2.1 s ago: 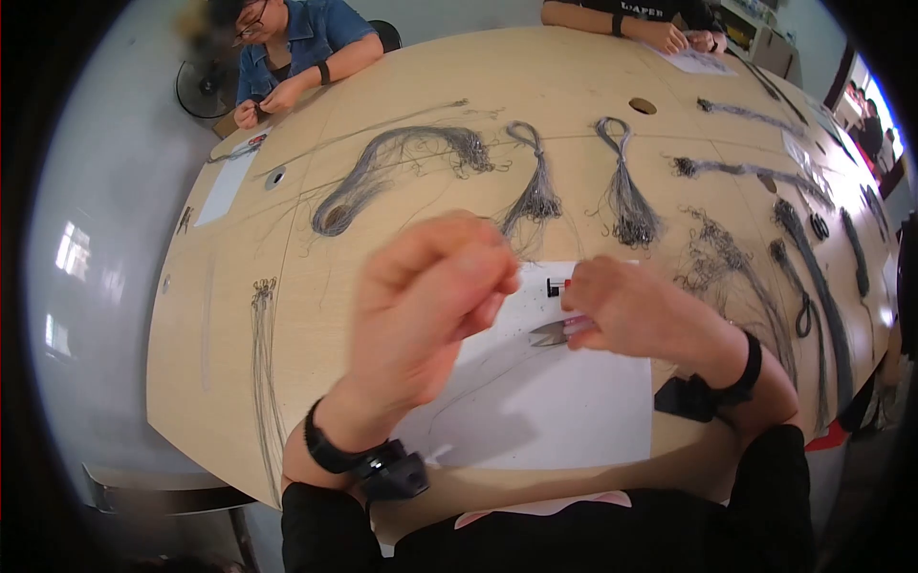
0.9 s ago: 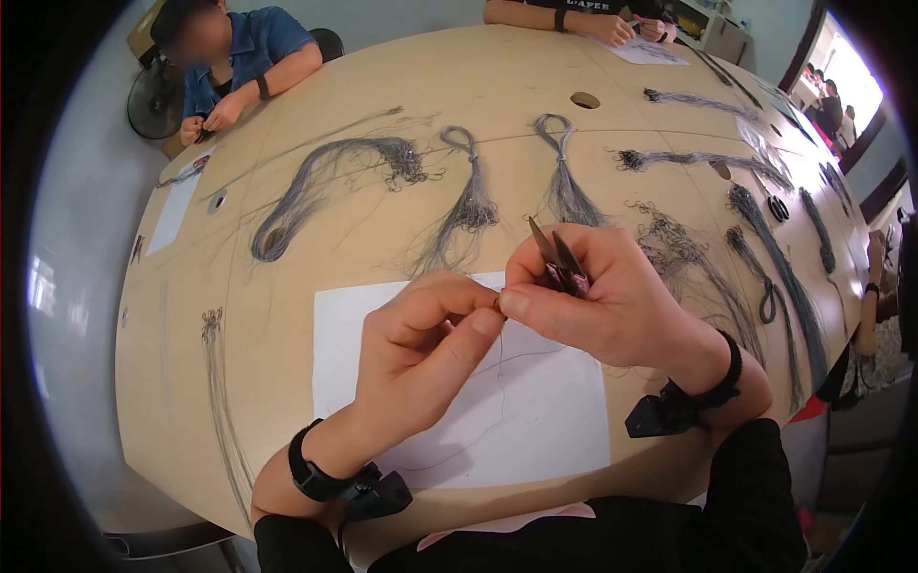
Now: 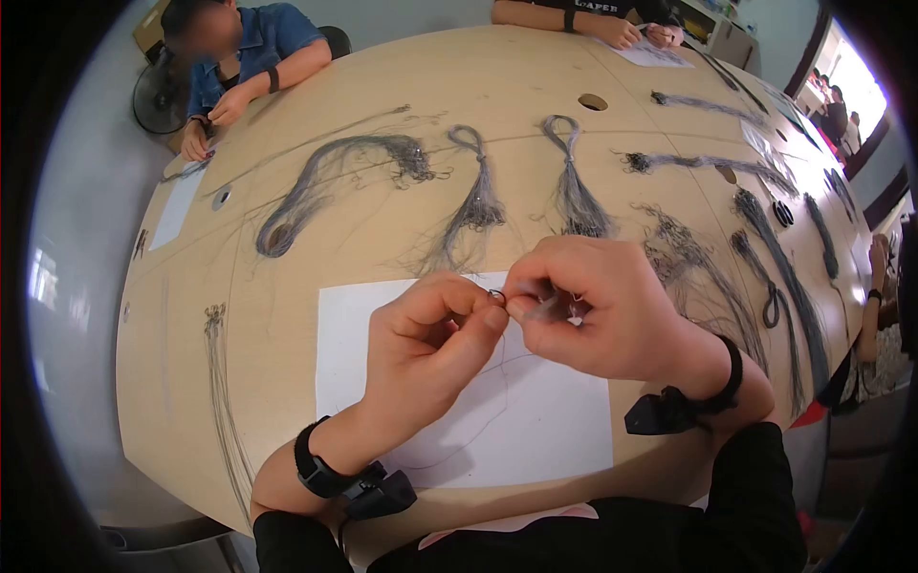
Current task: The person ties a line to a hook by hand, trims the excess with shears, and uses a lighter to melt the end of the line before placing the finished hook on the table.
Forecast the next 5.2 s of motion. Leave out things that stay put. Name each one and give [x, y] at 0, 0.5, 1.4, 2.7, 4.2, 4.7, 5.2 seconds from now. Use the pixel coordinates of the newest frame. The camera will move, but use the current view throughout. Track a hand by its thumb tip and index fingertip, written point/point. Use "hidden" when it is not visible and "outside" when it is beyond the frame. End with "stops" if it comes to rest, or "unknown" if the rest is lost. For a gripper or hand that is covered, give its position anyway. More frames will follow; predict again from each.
pink-handled thread snips: [559, 305] [533, 325] [561, 313] [502, 299] [500, 306] [608, 283] [575, 320]
fishing hook with line: [498, 298] [504, 306] [502, 306] [466, 283] hidden [484, 293] [502, 300]
left hand: [495, 319]/[496, 322] [502, 330]/[495, 326] [499, 323]/[494, 320] [461, 312]/[472, 297] [469, 312]/[477, 298] [487, 317]/[484, 310] [495, 320]/[493, 317]
right hand: [525, 325]/[525, 298] [513, 331]/[527, 311] [527, 316]/[528, 302] [495, 336]/[477, 247] [502, 338]/[489, 282] [537, 297]/[516, 262] [524, 315]/[531, 292]

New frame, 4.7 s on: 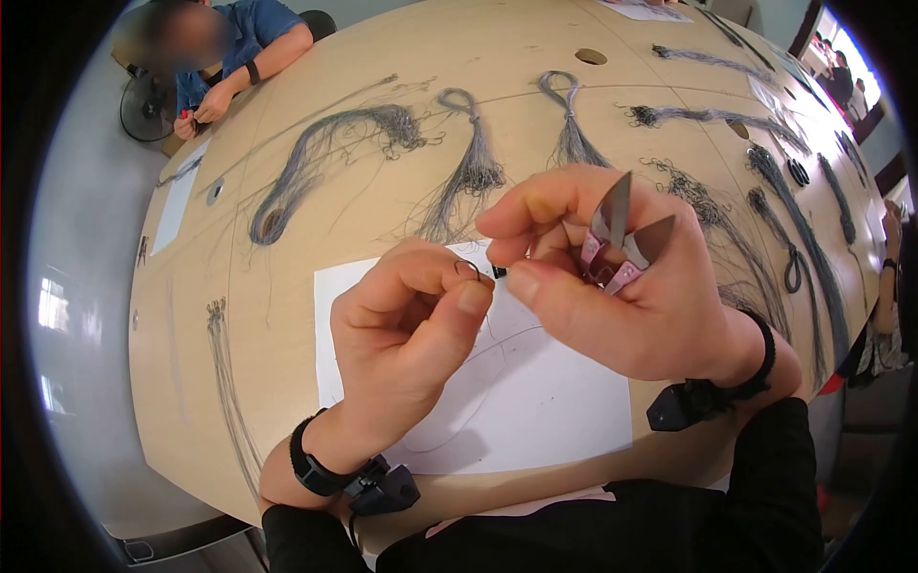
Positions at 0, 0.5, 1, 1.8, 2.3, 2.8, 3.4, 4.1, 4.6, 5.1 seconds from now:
pink-handled thread snips: [620, 251] [580, 299] [591, 279] [568, 225] [577, 269] [559, 260] [552, 307] [625, 131] [568, 270] [576, 232]
fishing hook with line: [469, 271] [490, 277] [476, 274] [458, 264] [481, 275] [477, 270] [498, 292] [446, 250] [476, 276] [460, 271]
left hand: [474, 299]/[470, 290] [486, 301]/[483, 298] [477, 300]/[472, 296] [462, 300]/[463, 292] [491, 309]/[488, 301] [492, 300]/[490, 292] [498, 308]/[497, 306] [453, 275]/[454, 271] [480, 299]/[479, 287] [468, 303]/[466, 291]
right hand: [531, 272]/[503, 231] [518, 295]/[522, 267] [529, 275]/[518, 254] [545, 280]/[510, 241] [516, 281]/[501, 259] [503, 273]/[504, 267] [520, 298]/[536, 285] [582, 131]/[570, 130] [511, 288]/[502, 257] [530, 274]/[522, 246]

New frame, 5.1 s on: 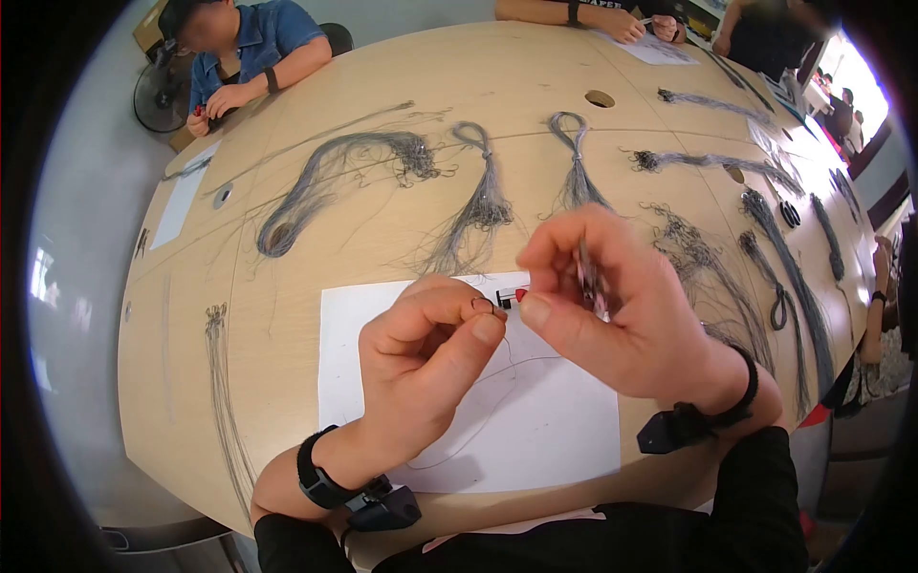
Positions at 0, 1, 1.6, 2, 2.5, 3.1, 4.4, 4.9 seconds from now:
pink-handled thread snips: [590, 278] [592, 268] [576, 346] [576, 339] [559, 355] [584, 335] [594, 295] [557, 341]
fishing hook with line: [485, 305] [481, 313] [507, 326] [504, 321] [511, 329] [505, 330] [510, 308] [515, 318]
left hand: [489, 333]/[490, 323] [484, 336]/[483, 325] [509, 349]/[508, 344] [508, 343]/[511, 336] [516, 346]/[517, 345] [509, 351]/[508, 347] [512, 336]/[515, 325] [514, 340]/[515, 330]
right hand: [547, 311]/[543, 287] [554, 299]/[537, 271] [528, 346]/[539, 316] [535, 324]/[540, 303] [526, 337]/[549, 323] [543, 309]/[546, 300] [546, 305]/[535, 295] [538, 329]/[545, 309]

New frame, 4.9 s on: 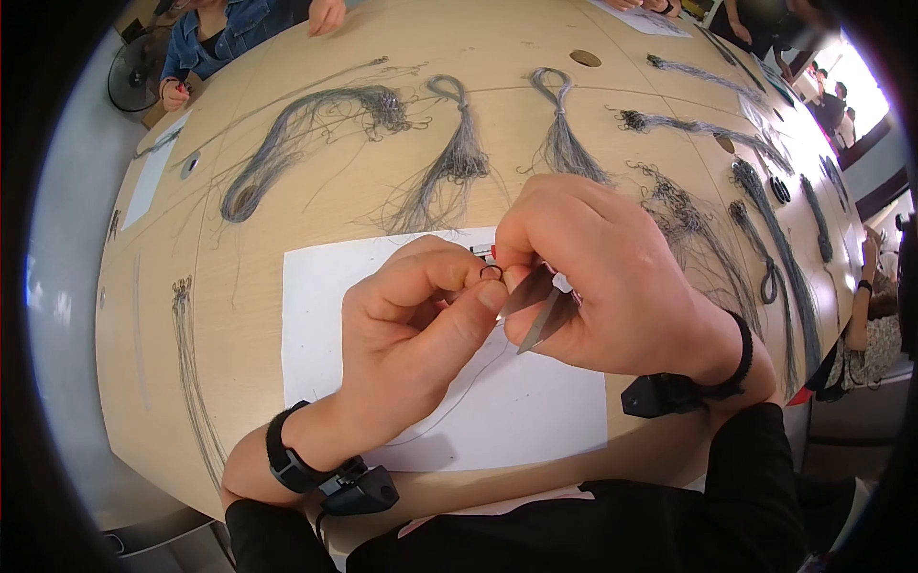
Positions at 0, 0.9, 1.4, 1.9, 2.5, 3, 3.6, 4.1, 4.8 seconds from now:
pink-handled thread snips: [542, 299] [566, 228] [572, 209] [559, 252] [528, 288] [564, 252] [574, 225] [565, 251] [557, 208]
fishing hook with line: [492, 272] [445, 237] [451, 235] [476, 260] [485, 268] [478, 261] [481, 256] [485, 259] [461, 246]
left hand: [490, 298]/[491, 287] [443, 261]/[452, 260] [446, 259]/[462, 260] [478, 294]/[486, 285] [484, 294]/[493, 285] [492, 302]/[493, 296] [491, 297]/[491, 282] [480, 294]/[481, 282] [456, 282]/[460, 278]
right hand: [519, 286]/[528, 261] [541, 246]/[503, 199] [533, 238]/[500, 210] [521, 260]/[511, 250] [520, 289]/[516, 259] [503, 274]/[512, 251] [502, 248]/[500, 250] [513, 271]/[512, 252] [529, 248]/[502, 207]

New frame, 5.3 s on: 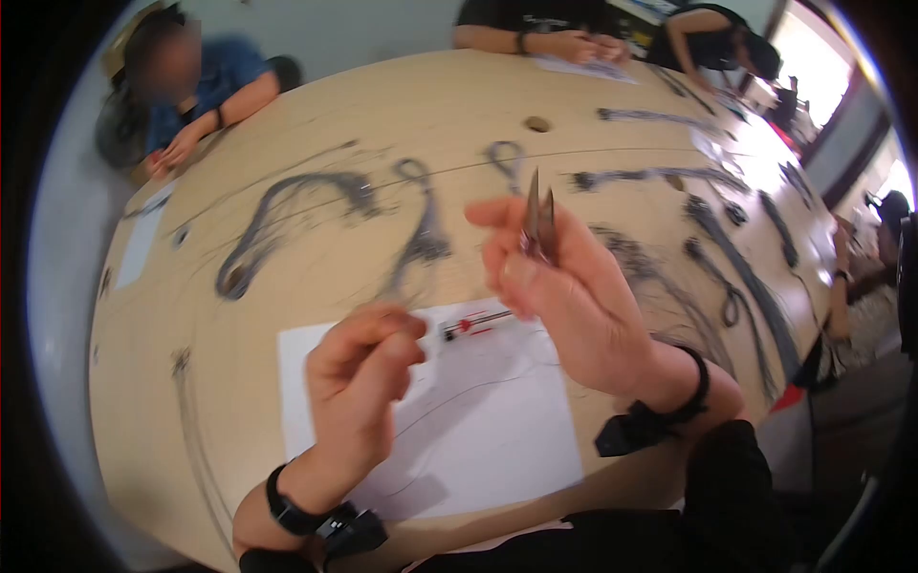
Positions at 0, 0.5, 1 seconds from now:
pink-handled thread snips: [538, 233] [477, 317] [442, 339]
left hand: [398, 340]/[400, 333] [402, 349]/[405, 327] [415, 369]/[417, 337]
right hand: [517, 265]/[494, 235] [484, 369]/[477, 207] [444, 379]/[428, 294]

